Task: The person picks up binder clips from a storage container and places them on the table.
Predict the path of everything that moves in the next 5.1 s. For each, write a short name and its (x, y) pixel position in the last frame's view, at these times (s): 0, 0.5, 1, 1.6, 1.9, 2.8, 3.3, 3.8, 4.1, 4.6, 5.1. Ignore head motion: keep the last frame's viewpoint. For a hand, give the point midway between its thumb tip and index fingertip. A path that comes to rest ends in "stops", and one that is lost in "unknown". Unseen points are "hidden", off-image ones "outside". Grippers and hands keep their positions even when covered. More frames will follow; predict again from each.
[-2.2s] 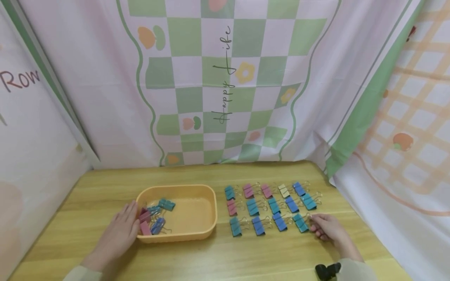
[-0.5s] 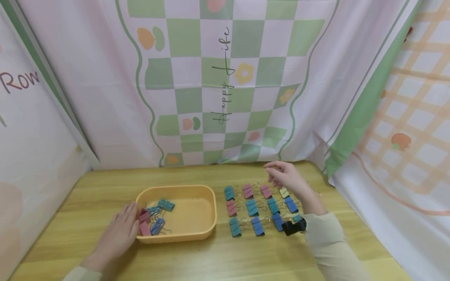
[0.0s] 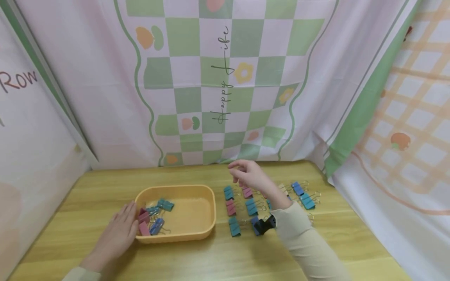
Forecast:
blue binder clip: (157, 227) (157, 227) (157, 227) (157, 227) (157, 227) (154, 229) (157, 228) (161, 225) (170, 216) (186, 203) (206, 192)
right hand: (238, 169) (209, 180) (183, 197) (171, 212) (169, 218) (165, 227) (171, 224) (180, 216) (188, 208) (203, 193) (225, 182)

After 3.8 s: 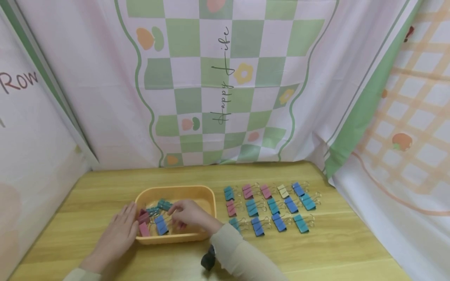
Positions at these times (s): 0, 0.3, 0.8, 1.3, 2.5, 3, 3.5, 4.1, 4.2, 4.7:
blue binder clip: (161, 226) (170, 217) (186, 203) (207, 193) (270, 184) (296, 188) (314, 202) (321, 218) stops
right hand: (180, 217) (188, 208) (203, 194) (225, 183) (289, 175) (316, 182) (337, 194) (341, 208) stops

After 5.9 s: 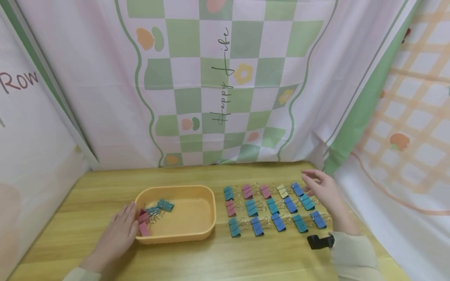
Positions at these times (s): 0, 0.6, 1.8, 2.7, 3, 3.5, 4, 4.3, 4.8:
pink binder clip: (143, 229) (143, 229) (143, 229) (143, 229) (144, 228) (146, 228) (149, 227) (153, 226) (168, 217)
right hand: (312, 173) (260, 172) (172, 203) (156, 221) (157, 224) (161, 224) (164, 225) (170, 224) (185, 213)

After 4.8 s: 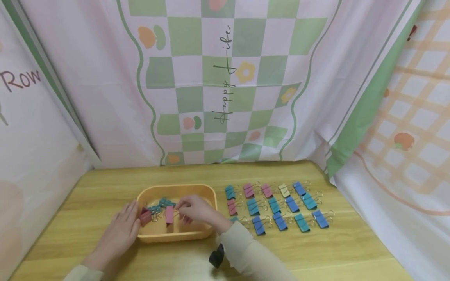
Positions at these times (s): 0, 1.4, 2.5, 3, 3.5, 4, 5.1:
pink binder clip: (169, 215) (219, 215) (239, 245) (240, 247) stops
right hand: (187, 211) (240, 210) (259, 239) (261, 244) (260, 243) (261, 226) (197, 189)

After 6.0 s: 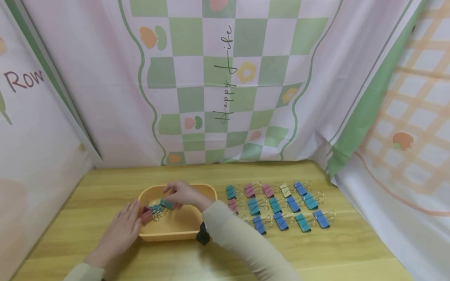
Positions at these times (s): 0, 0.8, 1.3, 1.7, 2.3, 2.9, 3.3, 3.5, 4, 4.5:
teal binder clip: (167, 205) (166, 203) (167, 203) (167, 208) (174, 207) (190, 202) (205, 198) (211, 197) (228, 201) (245, 206)
right hand: (173, 197) (172, 209) (175, 209) (177, 206) (184, 200) (203, 194) (220, 191) (226, 190) (244, 193) (262, 200)

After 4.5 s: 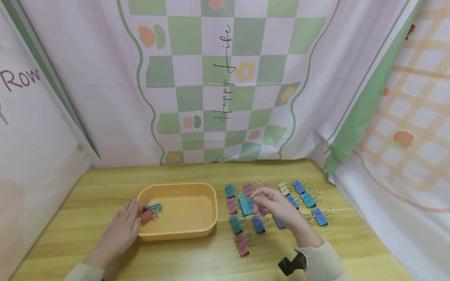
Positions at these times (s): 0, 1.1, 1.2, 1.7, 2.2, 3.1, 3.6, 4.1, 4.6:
teal binder clip: (244, 205) (263, 236) (263, 240) (263, 243) (264, 244) (263, 245) (263, 245) hidden hidden
right hand: (261, 199) (280, 231) (280, 233) (280, 238) (279, 239) (277, 211) (242, 196) (206, 194) (184, 192)

